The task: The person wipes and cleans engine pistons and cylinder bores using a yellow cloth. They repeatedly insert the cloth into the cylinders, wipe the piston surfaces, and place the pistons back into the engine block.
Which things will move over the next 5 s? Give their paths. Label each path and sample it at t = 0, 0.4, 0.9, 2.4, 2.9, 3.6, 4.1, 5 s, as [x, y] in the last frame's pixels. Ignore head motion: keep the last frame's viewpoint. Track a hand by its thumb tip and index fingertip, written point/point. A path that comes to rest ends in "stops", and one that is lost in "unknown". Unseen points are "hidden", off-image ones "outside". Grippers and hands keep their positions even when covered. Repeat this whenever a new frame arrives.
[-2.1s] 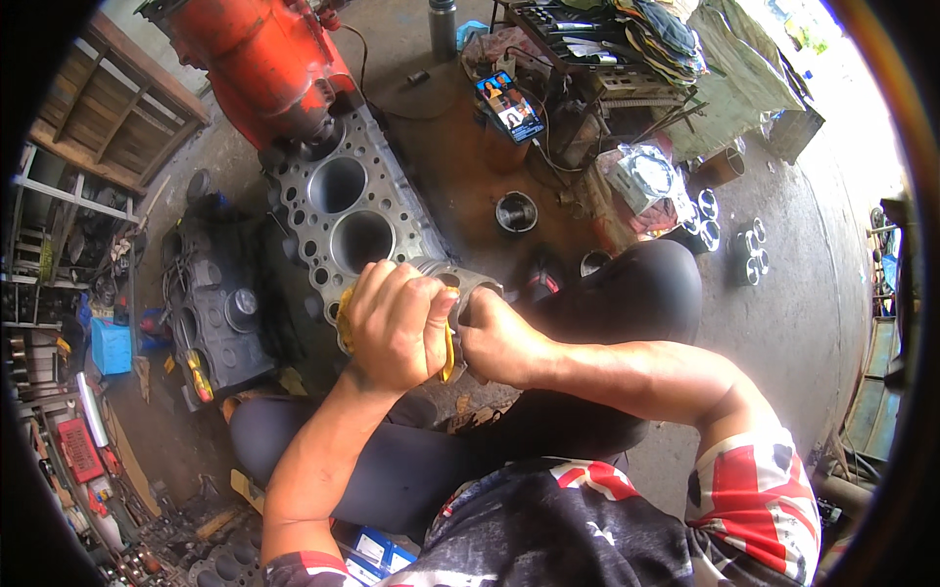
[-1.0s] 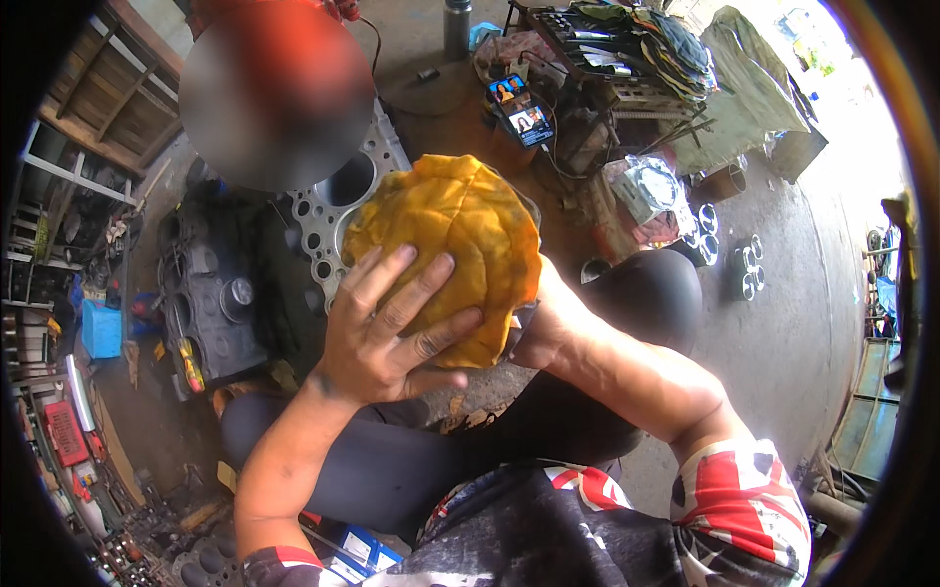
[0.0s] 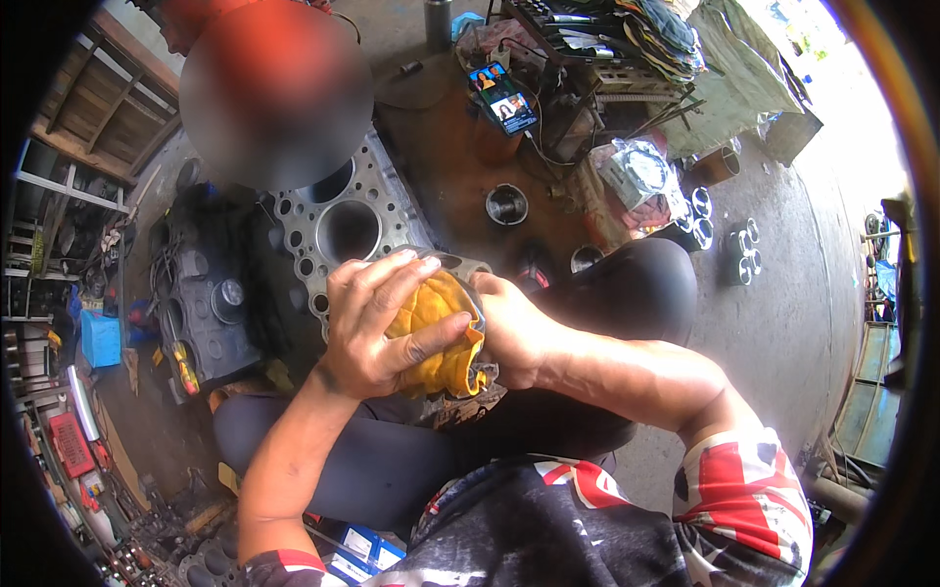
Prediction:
yellow cloth: [433, 330] [434, 320] [427, 286] [454, 375] [458, 343] [348, 322] [361, 290] [435, 321]
silver engine piston: [458, 279] [452, 277] [417, 350] [445, 408] [423, 411] [447, 379] [447, 347] [432, 396]
left hand: [445, 339]/[472, 317] [457, 334]/[450, 289] [446, 285]/[424, 248] [462, 329]/[444, 337] [463, 300]/[439, 316] [452, 321]/[437, 308] [446, 334]/[429, 309] [454, 299]/[430, 316]
right hand: [427, 296]/[419, 295] [427, 301]/[438, 301] [438, 334]/[429, 327] [457, 404]/[439, 401] [468, 418]/[474, 413] [454, 378]/[450, 373] [443, 360]/[446, 351] [443, 388]/[447, 382]

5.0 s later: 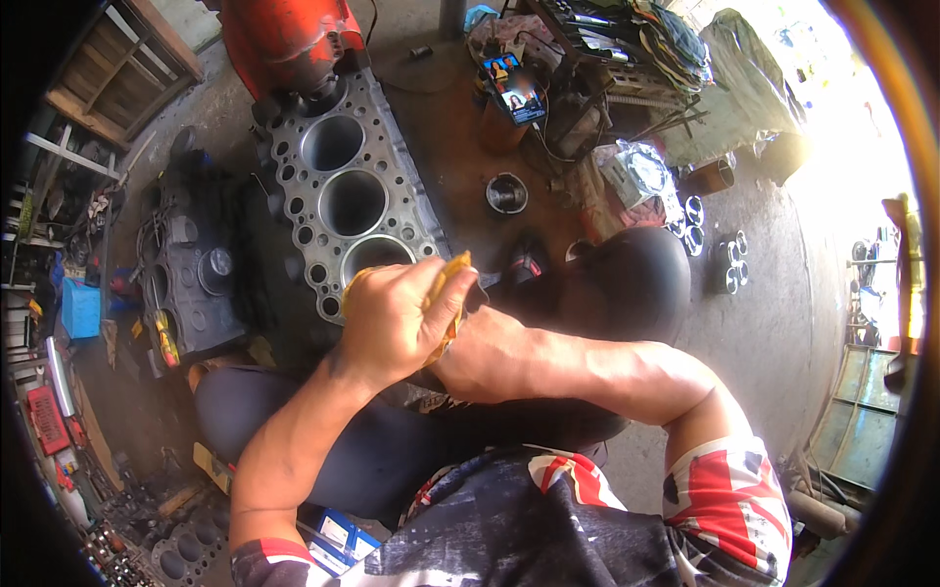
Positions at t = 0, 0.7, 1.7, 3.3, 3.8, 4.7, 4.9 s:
yellow cloth: [445, 293] [366, 273] [372, 280] [374, 275] [377, 280] stops
silver engine piston: [429, 376] [377, 121] [343, 155] stops
left hand: [468, 271]/[439, 289] [405, 234]/[368, 188] [399, 232]/[372, 237] [383, 209]/[352, 184] [393, 214]/[368, 207] [401, 217]/[380, 229] [399, 217]/[380, 226]
right hand: [441, 368]/[444, 363] [397, 116]/[406, 118] [348, 157]/[360, 161] [356, 171]/[352, 173] [357, 165]/[361, 172] [371, 173]/[362, 178] [359, 167]/[358, 173]

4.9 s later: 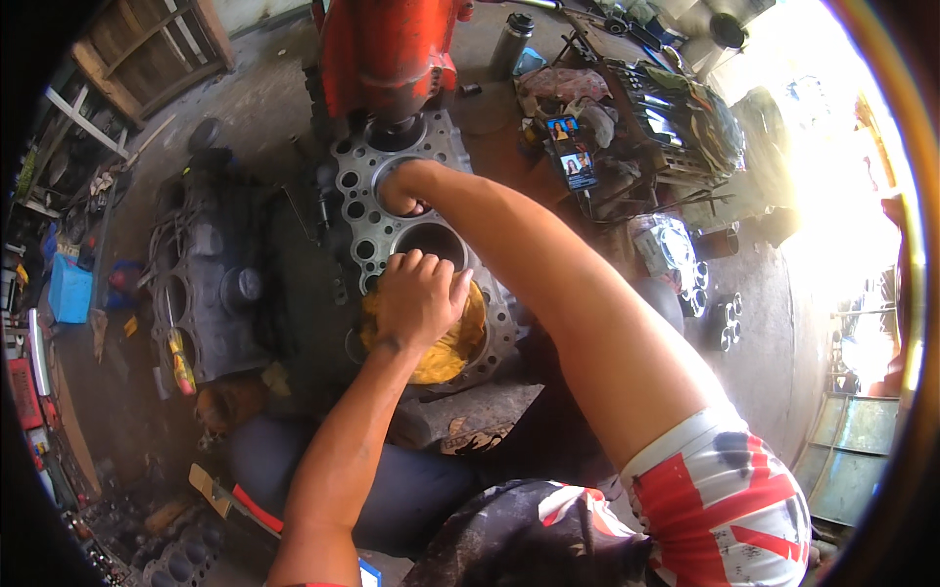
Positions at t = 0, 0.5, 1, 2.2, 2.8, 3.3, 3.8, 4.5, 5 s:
yellow cloth: [441, 340] [442, 340] [436, 343] [435, 338] [437, 339] [429, 345] [525, 359] stops
silver engine piston: [397, 194] [403, 193] hidden hidden hidden [427, 133] [485, 272] [511, 251] [509, 258]
left hand: [466, 274]/[444, 280] [465, 274]/[440, 282] [454, 287]/[443, 284] [478, 273]/[454, 282] [480, 272]/[455, 278] [485, 275]/[452, 252] [400, 318]/[463, 249] [495, 314]/[522, 252] [506, 335]/[538, 285]
right hand: [411, 207]/[407, 212] [405, 196]/[412, 202] [401, 222]/[393, 223] [433, 200]/[433, 197] [431, 210]/[433, 207] [476, 156]/[459, 142] [523, 303]/[500, 274] [521, 285]/[501, 256] [534, 276]/[488, 271]

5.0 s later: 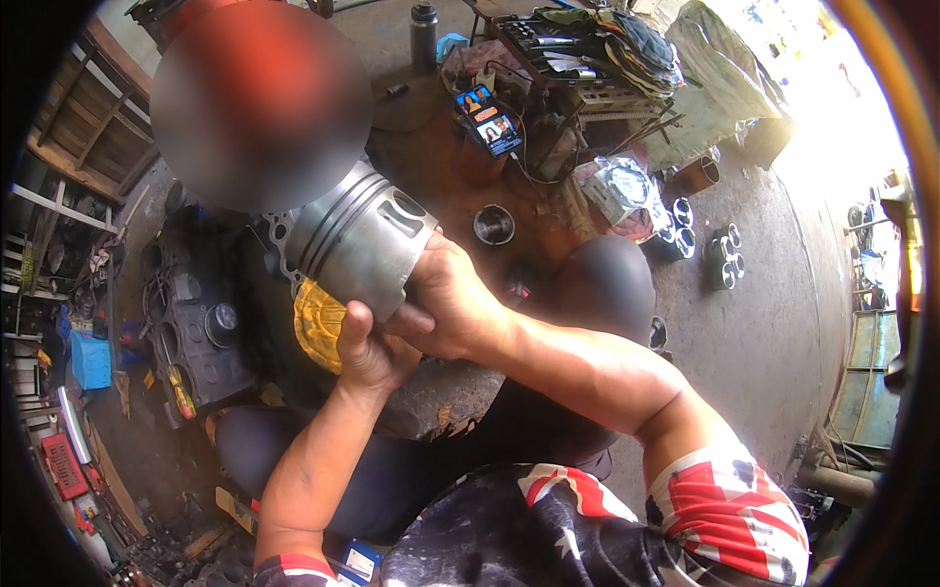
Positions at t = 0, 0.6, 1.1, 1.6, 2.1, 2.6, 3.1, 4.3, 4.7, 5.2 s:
silver engine piston: [357, 239] [371, 239] [367, 239] [366, 249] [368, 256] [365, 255] [380, 238] [363, 253] stops
left hand: [342, 308]/[415, 258] [337, 296]/[422, 276] [341, 305]/[421, 285] [369, 322]/[423, 284] [383, 342]/[418, 281] [255, 313]/[354, 240] [324, 333]/[425, 281] [337, 329]/[426, 300] [328, 333]/[424, 309] [321, 338]/[423, 319]
right hand: [384, 250]/[350, 256] [406, 244]/[359, 249] [394, 252]/[352, 238] [387, 266]/[357, 238] [376, 286]/[346, 263] [393, 241]/[350, 267] [407, 232]/[359, 252] [422, 231]/[344, 253] [403, 245]/[342, 233] [384, 260]/[337, 244]

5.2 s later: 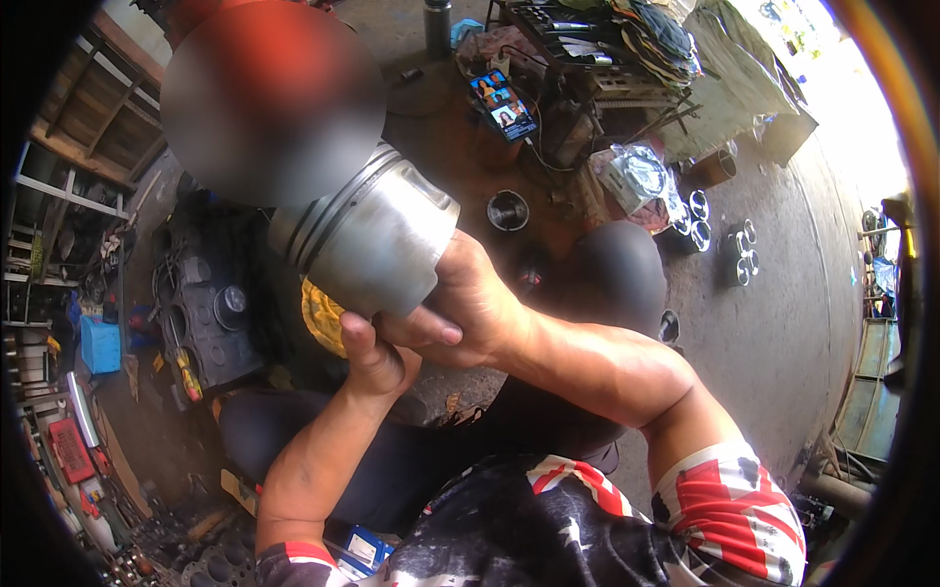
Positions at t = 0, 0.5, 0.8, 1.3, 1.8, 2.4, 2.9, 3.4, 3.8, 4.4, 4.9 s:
yellow cloth: [323, 317] [323, 317] [323, 317] [323, 317] [323, 317] [329, 314] [369, 302] [369, 307] [362, 308] [350, 299] [346, 300]
silver engine piston: [366, 230] [381, 222] [374, 235] [378, 233] [368, 238] [403, 228] [487, 192] [455, 190] [470, 183] stops
left hand: [323, 319]/[430, 303] [315, 324]/[426, 316] [320, 334]/[419, 322] [370, 321]/[419, 249] [370, 339]/[431, 310] [420, 296]/[417, 257] [385, 274]/[372, 267] [375, 285]/[368, 274] [367, 281]/[360, 271] [354, 285]/[352, 266] [356, 286]/[347, 267]
right hand: [389, 240]/[342, 223] [400, 236]/[357, 218] [417, 220]/[351, 222] [391, 256]/[348, 233] [391, 259]/[345, 244] [411, 269]/[376, 224] [507, 207]/[501, 201] [454, 204]/[453, 200] [485, 220]/[490, 212] [646, 348]/[655, 351] [631, 351]/[629, 353]

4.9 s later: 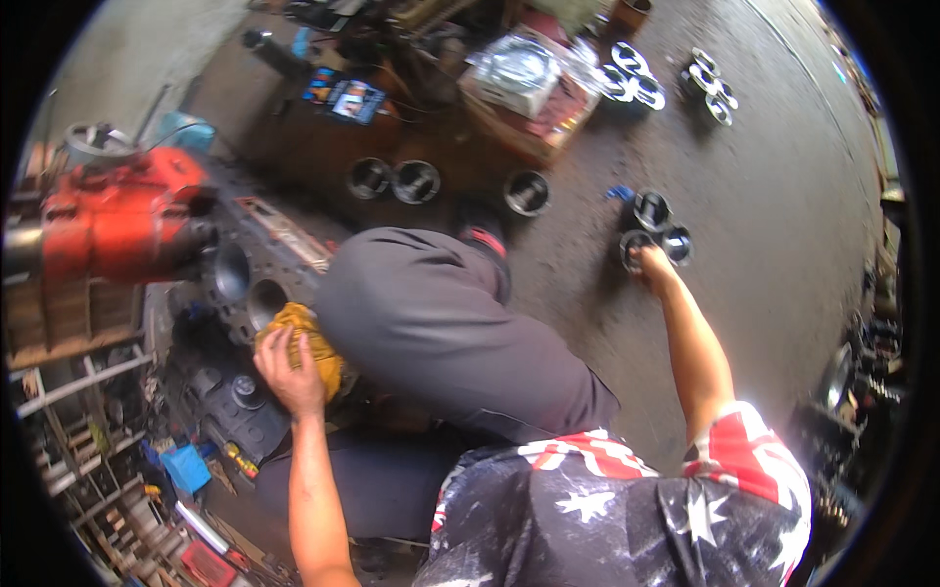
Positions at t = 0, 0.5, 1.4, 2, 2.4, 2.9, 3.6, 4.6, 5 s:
yellow cloth: [307, 349] [311, 349] [265, 344] [173, 357] [278, 373] [286, 364] [264, 386] [316, 372] [239, 396]
silver engine piston: [634, 251] [624, 250] [672, 160] [212, 214] [327, 367] [305, 337] [308, 332] [333, 419] hidden
left hand: [303, 338]/[287, 327] [295, 341]/[290, 331] [249, 343]/[250, 336] [141, 388]/[131, 342] [318, 410]/[291, 352] [325, 361]/[306, 349] [273, 397]/[226, 343] [300, 333]/[317, 341] [299, 372]/[276, 352]
right hand: [630, 248]/[631, 250] [626, 246]/[627, 248] [674, 173]/[667, 159] [371, 143]/[315, 162] [318, 344]/[312, 352] [341, 370]/[338, 363] [352, 363]/[357, 356] [383, 365]/[377, 364] [348, 379]/[321, 373]

